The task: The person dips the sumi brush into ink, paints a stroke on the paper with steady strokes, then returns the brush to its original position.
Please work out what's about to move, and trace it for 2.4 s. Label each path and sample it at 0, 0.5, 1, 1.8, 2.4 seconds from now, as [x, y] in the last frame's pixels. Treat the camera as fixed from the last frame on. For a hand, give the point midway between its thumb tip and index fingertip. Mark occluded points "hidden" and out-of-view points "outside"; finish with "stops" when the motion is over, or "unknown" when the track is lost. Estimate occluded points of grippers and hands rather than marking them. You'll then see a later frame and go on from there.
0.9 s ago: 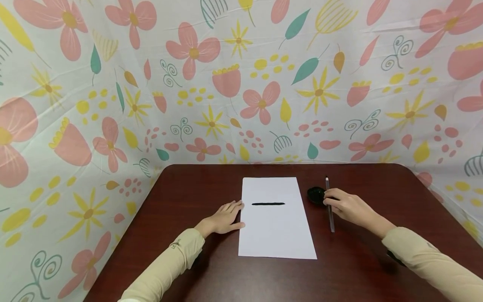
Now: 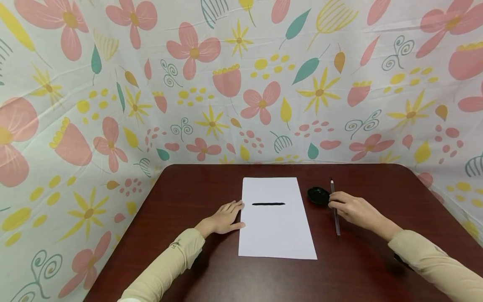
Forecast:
sumi brush with dark handle: [335, 207] [338, 209] [340, 210] [341, 214] [342, 216]

